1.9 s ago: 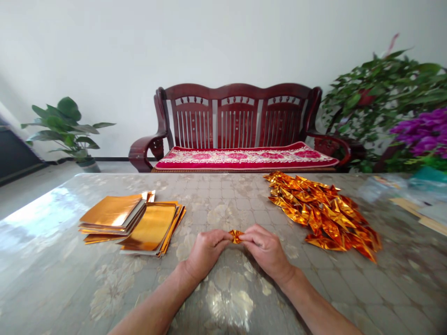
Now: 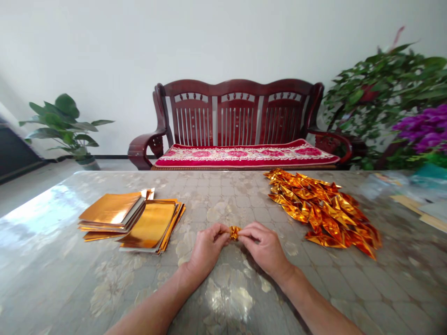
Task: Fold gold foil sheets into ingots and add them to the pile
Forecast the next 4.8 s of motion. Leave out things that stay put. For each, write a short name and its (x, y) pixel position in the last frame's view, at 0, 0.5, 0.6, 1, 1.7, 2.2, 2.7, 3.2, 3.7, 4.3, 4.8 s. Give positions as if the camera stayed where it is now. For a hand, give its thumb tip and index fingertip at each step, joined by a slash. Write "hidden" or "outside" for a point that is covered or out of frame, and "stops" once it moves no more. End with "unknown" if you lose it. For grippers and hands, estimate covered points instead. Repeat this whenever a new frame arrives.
right hand: (241, 235)/(237, 237) (240, 237)/(236, 239) (240, 237)/(235, 239) (239, 235)/(234, 234) (241, 236)/(233, 235) (242, 240)/(234, 240) (246, 234)/(234, 231) (251, 232)/(239, 232) (250, 236)/(236, 232) (243, 233)/(236, 234) (243, 235)/(238, 239)

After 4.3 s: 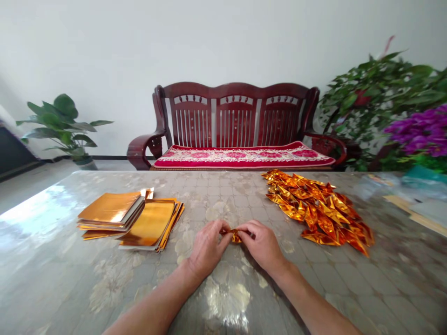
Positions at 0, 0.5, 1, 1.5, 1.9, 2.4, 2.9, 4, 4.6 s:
left hand: (229, 233)/(230, 233) (229, 232)/(232, 235) (230, 231)/(232, 234) (229, 231)/(233, 236) (230, 232)/(232, 236) (231, 234)/(233, 240) (227, 231)/(231, 235) (217, 231)/(229, 228) (228, 236)/(230, 239)
right hand: (241, 231)/(235, 232) (241, 233)/(236, 237) (241, 232)/(236, 235) (241, 234)/(238, 237) (240, 232)/(238, 238) (242, 234)/(239, 239) (241, 228)/(235, 233) (247, 233)/(239, 233) (245, 236)/(243, 240)

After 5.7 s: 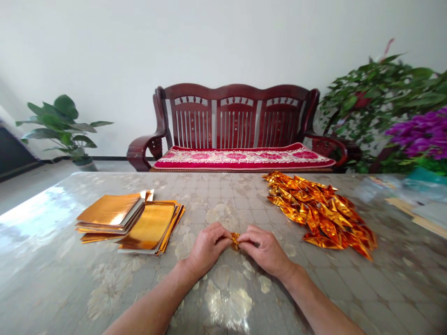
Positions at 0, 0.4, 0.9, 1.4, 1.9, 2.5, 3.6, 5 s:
left hand: (231, 238)/(231, 243) (232, 239)/(232, 245) (232, 241)/(235, 244) (229, 240)/(234, 243) (228, 240)/(235, 244) (230, 246)/(235, 253) (221, 238)/(230, 241) (228, 234)/(230, 232)
right hand: (240, 242)/(236, 245) (240, 242)/(236, 247) (240, 241)/(237, 247) (243, 243)/(236, 245) (242, 240)/(238, 242) (240, 243)/(239, 251) (246, 236)/(241, 242) (241, 234)/(232, 229)

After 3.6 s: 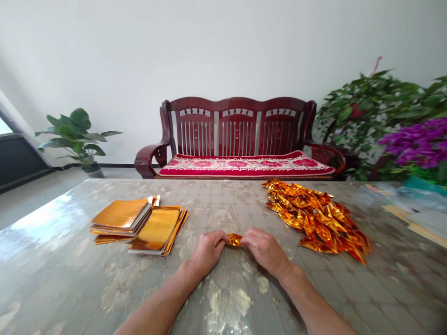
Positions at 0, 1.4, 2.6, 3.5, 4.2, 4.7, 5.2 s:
left hand: (223, 241)/(230, 244) (228, 237)/(230, 235) (224, 235)/(228, 227) (225, 230)/(230, 227) (228, 231)/(233, 233) (230, 234)/(233, 236) (232, 235)/(235, 239)
right hand: (245, 239)/(241, 245) (240, 238)/(233, 232) (244, 233)/(236, 229) (244, 232)/(239, 232) (239, 233)/(233, 231) (239, 234)/(235, 238) (239, 235)/(236, 241)

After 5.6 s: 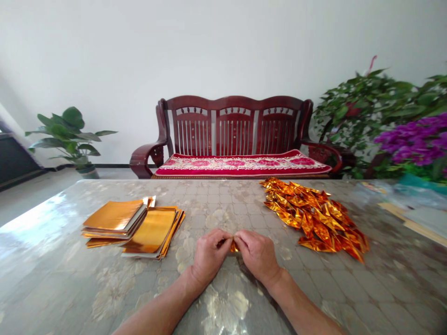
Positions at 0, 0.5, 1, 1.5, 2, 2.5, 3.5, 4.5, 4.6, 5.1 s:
folded gold foil ingot: (233, 245) (232, 243) (232, 240) (232, 239) (231, 237) (234, 237) (233, 237) (233, 227) (237, 223) (250, 211)
left hand: (229, 238)/(233, 242) (228, 237)/(231, 240) (228, 241)/(230, 241) (228, 241)/(228, 242) (229, 239)/(228, 241) (229, 239)/(228, 241) (223, 233)/(229, 226) (216, 223)/(216, 214) (212, 221)/(210, 212) (220, 236)/(227, 233)
right hand: (237, 236)/(236, 244) (237, 236)/(236, 243) (239, 238)/(236, 239) (237, 240)/(234, 239) (238, 237)/(234, 236) (237, 238)/(234, 236) (246, 236)/(240, 232) (248, 231)/(241, 234) (252, 229)/(244, 229) (261, 222)/(255, 219)

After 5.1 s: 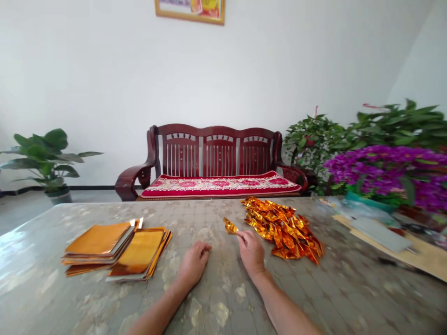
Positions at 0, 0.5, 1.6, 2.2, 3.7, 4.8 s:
folded gold foil ingot: (231, 227) (264, 212) hidden hidden hidden hidden
gold foil sheet with white back: (137, 252) (137, 252) (137, 252) (146, 245) (191, 255) (208, 259)
left hand: (205, 253)/(211, 250) (214, 274)/(223, 260) (214, 277)/(224, 263) (154, 254)/(155, 245) (183, 262)/(183, 270) (196, 259)/(203, 243)
right hand: (241, 237)/(236, 234) (273, 218)/(269, 216) (261, 231)/(253, 228) (238, 243)/(231, 245) (232, 246)/(226, 243) (226, 260)/(218, 266)

